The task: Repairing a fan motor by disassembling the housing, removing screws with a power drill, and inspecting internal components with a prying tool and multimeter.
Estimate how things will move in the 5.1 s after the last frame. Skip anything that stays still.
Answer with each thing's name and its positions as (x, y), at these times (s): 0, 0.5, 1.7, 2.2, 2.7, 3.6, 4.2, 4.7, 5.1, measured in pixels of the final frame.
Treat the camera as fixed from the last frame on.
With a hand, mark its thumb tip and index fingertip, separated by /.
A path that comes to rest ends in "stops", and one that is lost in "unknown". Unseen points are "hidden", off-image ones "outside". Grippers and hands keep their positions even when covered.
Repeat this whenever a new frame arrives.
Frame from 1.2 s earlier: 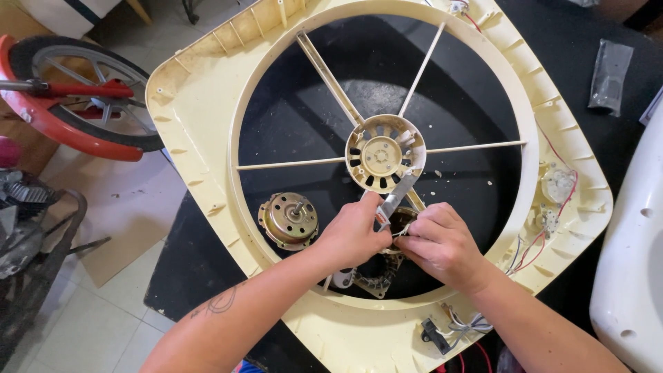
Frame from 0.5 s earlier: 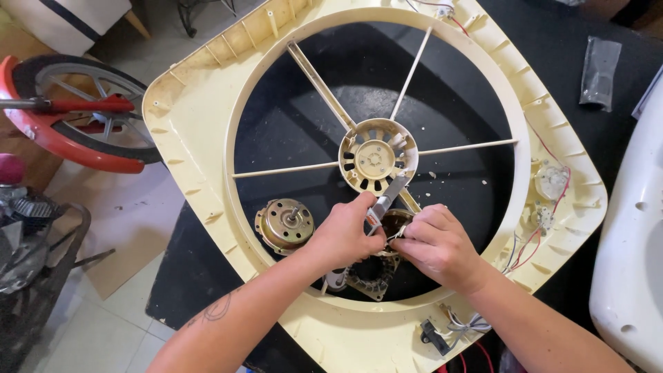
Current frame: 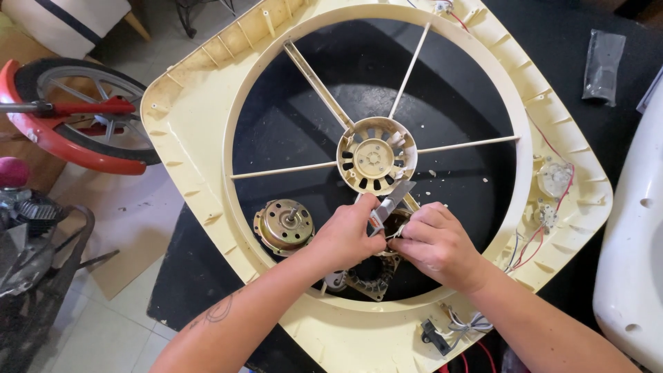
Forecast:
silver utility knife: (388, 204) (385, 203) (376, 198) (374, 197) (376, 199) (385, 199) (388, 199) (383, 206) (386, 213)
right hand: (385, 237)/(400, 247) (392, 234)/(397, 236) (392, 234)/(391, 237) (389, 236)/(393, 243) (425, 289)/(415, 283) outside (399, 220)/(402, 222) (402, 229)/(402, 240) (396, 231)/(392, 235)

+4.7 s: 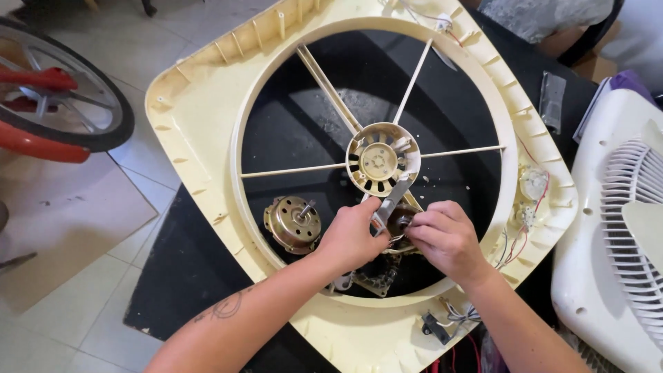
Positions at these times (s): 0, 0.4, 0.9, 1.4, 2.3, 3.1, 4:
left hand: (384, 232)/(380, 225) (385, 238)/(381, 222) (384, 245)/(381, 219) (381, 247)/(378, 215) (382, 249)/(380, 209) (382, 239)/(379, 224) (384, 243)/(371, 227)
right hand: (406, 227)/(407, 236) (406, 227)/(401, 231) (403, 230)/(402, 234) (396, 239)/(398, 245) (395, 242)/(399, 245) (404, 249)/(399, 257) (396, 271)/(389, 262)

